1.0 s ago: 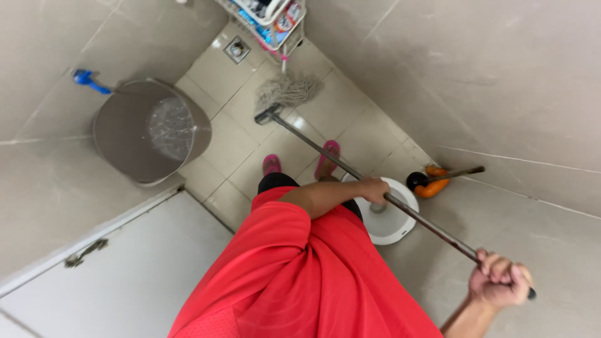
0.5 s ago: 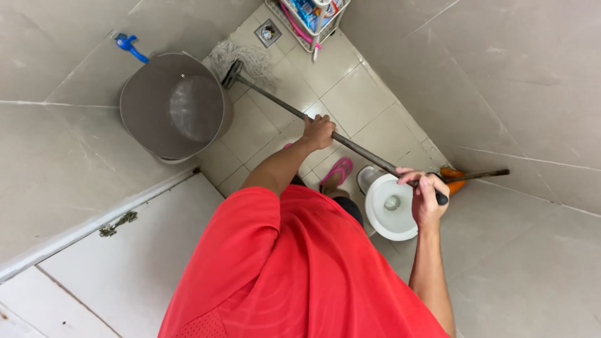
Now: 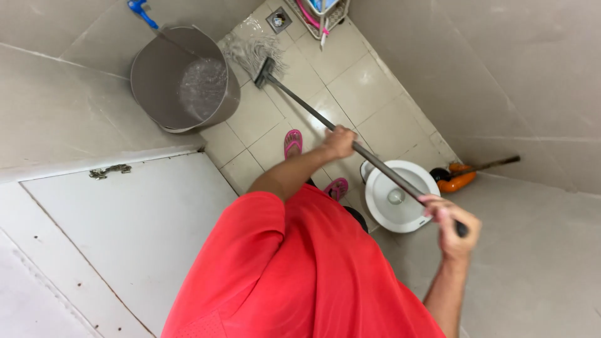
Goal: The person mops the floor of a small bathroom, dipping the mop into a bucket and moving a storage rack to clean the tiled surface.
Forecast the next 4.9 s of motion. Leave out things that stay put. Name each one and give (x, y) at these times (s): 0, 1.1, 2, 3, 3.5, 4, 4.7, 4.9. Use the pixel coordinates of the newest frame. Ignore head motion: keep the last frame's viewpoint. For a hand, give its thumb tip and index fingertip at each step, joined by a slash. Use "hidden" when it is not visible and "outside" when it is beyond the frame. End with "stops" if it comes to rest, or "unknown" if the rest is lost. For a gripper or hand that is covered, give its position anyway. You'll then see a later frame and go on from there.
string mop with long metal handle: (324, 121) (275, 102) (329, 150) (293, 106) (357, 180) (330, 136) (342, 162) (313, 132)
left hand: (360, 145)/(353, 144) (306, 141)/(308, 126) (370, 202)/(376, 186) (315, 161)/(330, 139) (385, 246)/(403, 240) (344, 191)/(355, 172) (390, 207)/(399, 200) (357, 171)/(366, 155)
right hand: (442, 209)/(435, 221) (347, 187)/(350, 186) (423, 265)/(423, 250) (351, 199)/(352, 192) (437, 321)/(438, 308) (369, 248)/(371, 234) (455, 270)/(462, 255) (415, 217)/(420, 205)

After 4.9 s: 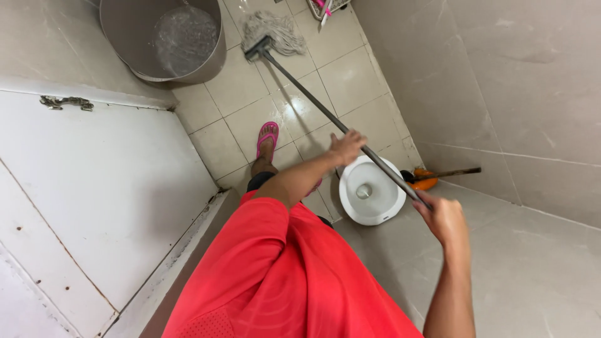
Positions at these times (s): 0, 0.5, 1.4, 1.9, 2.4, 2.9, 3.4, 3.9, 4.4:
string mop with long metal handle: (321, 107) (301, 98) (295, 145) (286, 116) (325, 73) (348, 25) (378, 23) (319, 42) (340, 93)
left hand: (354, 156)/(364, 141) (328, 149)/(340, 127) (351, 183)/(361, 164) (338, 133)/(341, 115) (378, 89)/(383, 78) (399, 46)/(401, 24) (430, 48)/(429, 44) (367, 92)/(369, 71) (384, 143)/(395, 131)
right hand: (414, 203)/(419, 193) (381, 191)/(382, 175) (439, 206)/(427, 189) (431, 144)/(419, 127) (490, 101)/(482, 85) (516, 16)/(509, 6) (547, 48)/(541, 39) (435, 119)/(433, 106) (446, 186)/(451, 172)

